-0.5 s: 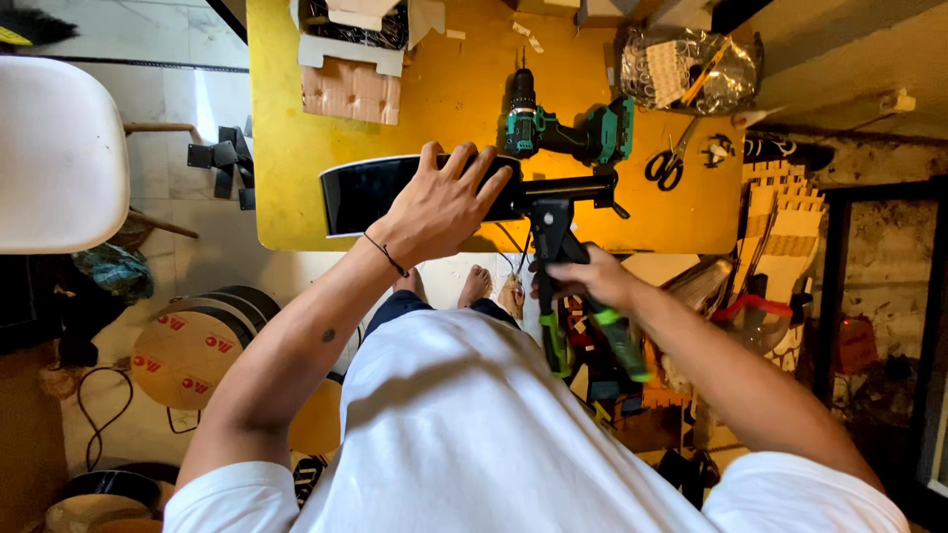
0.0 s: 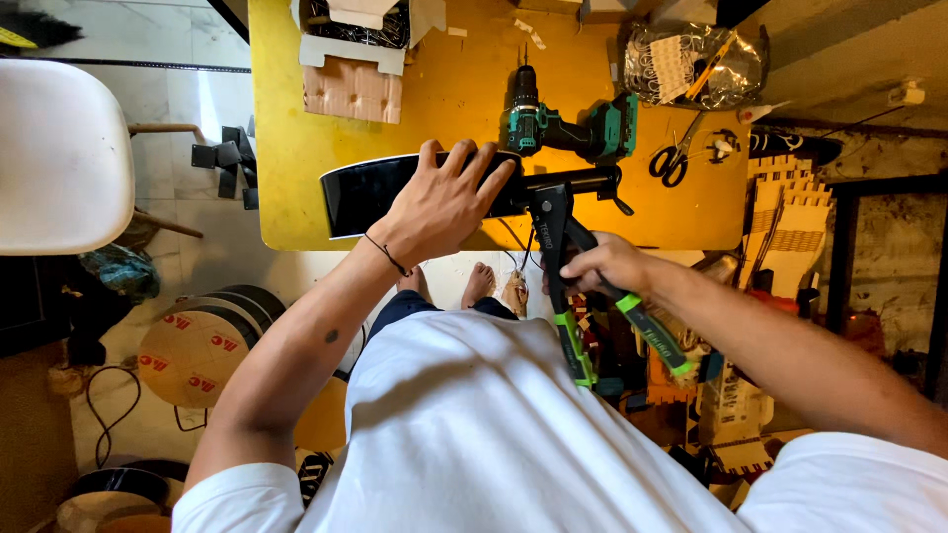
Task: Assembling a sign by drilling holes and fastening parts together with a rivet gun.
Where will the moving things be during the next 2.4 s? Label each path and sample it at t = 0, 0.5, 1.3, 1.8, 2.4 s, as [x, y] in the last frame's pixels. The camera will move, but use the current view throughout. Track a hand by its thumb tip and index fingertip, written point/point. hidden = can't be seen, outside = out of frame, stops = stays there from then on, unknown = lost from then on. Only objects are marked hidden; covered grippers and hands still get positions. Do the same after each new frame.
left hand: [475, 218]/[507, 162] [472, 224]/[504, 177] [478, 221]/[506, 189] stops
right hand: [558, 277]/[580, 273] [537, 269]/[544, 266] [576, 270]/[588, 269] [542, 274]/[548, 268] [543, 269]/[547, 266]

